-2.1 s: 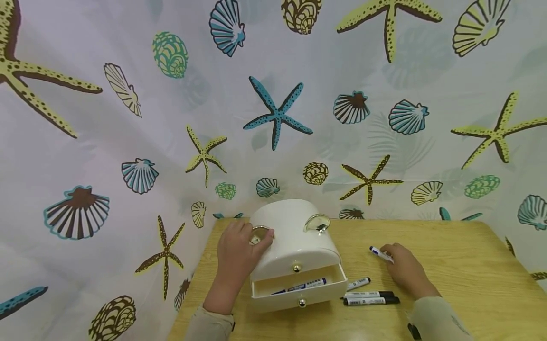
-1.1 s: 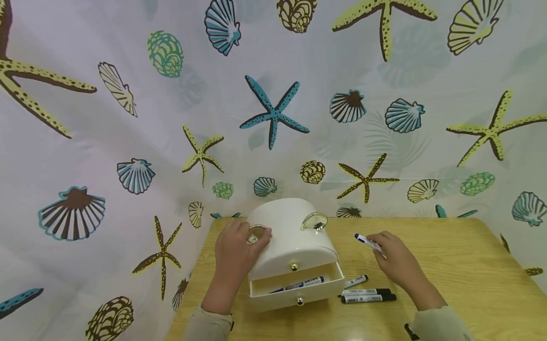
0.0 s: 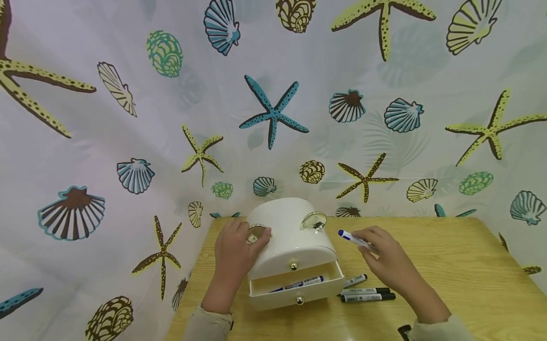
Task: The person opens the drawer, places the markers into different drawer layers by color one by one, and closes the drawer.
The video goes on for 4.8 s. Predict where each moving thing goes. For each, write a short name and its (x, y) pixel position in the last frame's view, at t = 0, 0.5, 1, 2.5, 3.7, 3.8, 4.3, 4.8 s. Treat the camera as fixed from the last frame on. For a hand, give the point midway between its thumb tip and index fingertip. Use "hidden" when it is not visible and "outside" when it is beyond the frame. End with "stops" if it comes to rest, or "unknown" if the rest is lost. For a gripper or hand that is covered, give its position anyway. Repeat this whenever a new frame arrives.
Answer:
white marker with blue cap: (363, 243) (354, 249) (338, 258) (310, 279) (294, 282) stops
right hand: (352, 238) (343, 245) (330, 255) (306, 271) (333, 258) (340, 253) (370, 236) (383, 237)

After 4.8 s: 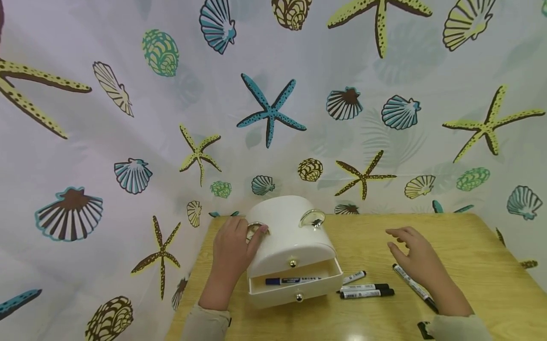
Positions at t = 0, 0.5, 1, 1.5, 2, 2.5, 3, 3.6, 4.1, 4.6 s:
white marker with black cap: (416, 288) (416, 288) (415, 287) (412, 282) (408, 276) (409, 284) stops
right hand: (382, 234) (393, 253) (399, 267) (397, 262) (394, 258) (393, 264) (387, 262) (361, 268) (341, 290) (327, 298)

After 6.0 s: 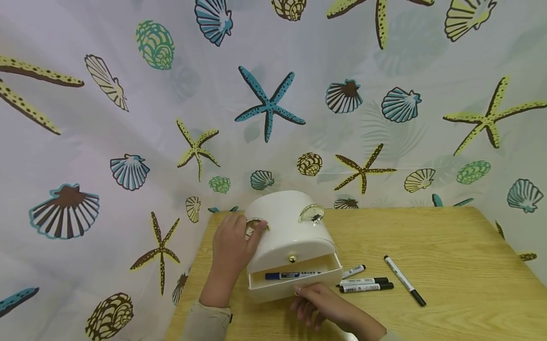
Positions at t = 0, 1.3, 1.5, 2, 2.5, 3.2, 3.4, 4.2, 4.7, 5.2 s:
white middle drawer with gold knob: (297, 281) (293, 275) (292, 275) stops
white bottom drawer with gold knob: hidden (284, 288) (284, 288) (284, 288) (284, 288) (284, 288) (284, 288) (293, 286) (294, 286) (296, 290)
right hand: (294, 293) (291, 281) (291, 279) (290, 276) (291, 283) (295, 290) (293, 289) (292, 289) (293, 292) (294, 297)

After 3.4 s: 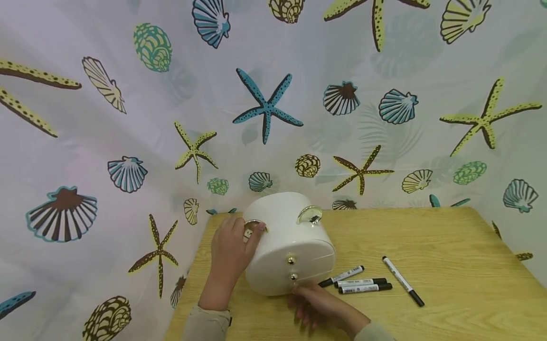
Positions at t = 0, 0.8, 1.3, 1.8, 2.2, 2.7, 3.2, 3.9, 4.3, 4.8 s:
white bottom drawer with gold knob: (290, 287) (291, 287) (292, 287) (295, 291) (296, 296) stops
white marker with black cap: (403, 280) (403, 280) (403, 280) (403, 280) (403, 280) (403, 280) (403, 280) (397, 274) (394, 271) (395, 265)
right hand: (292, 291) (291, 290) (292, 293) (293, 298) (295, 306) (297, 310) (324, 304) (362, 268) (381, 262) (386, 257)

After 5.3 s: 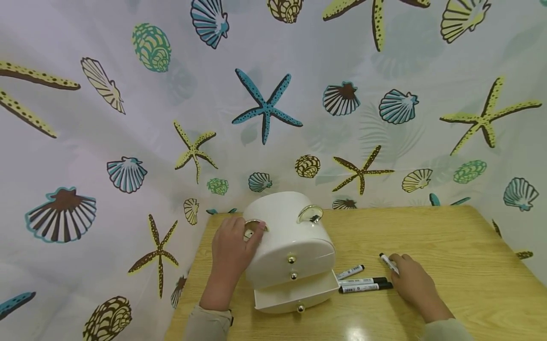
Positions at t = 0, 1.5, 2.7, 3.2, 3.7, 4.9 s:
white marker with black cap: (395, 269) (337, 268) (296, 290) stops
right hand: (385, 260) (329, 261) (312, 281) (342, 270) (352, 277) (355, 286)

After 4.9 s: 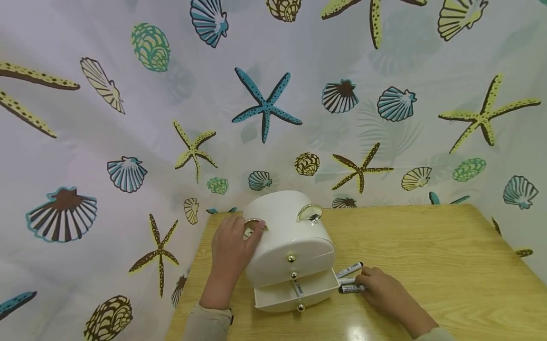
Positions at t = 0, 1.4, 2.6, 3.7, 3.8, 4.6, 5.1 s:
white marker with black cap: (363, 287) (359, 255) (311, 282) (290, 288) stops
right hand: (355, 283) (353, 253) (307, 278) (333, 263) (336, 262) (348, 266) (350, 270)

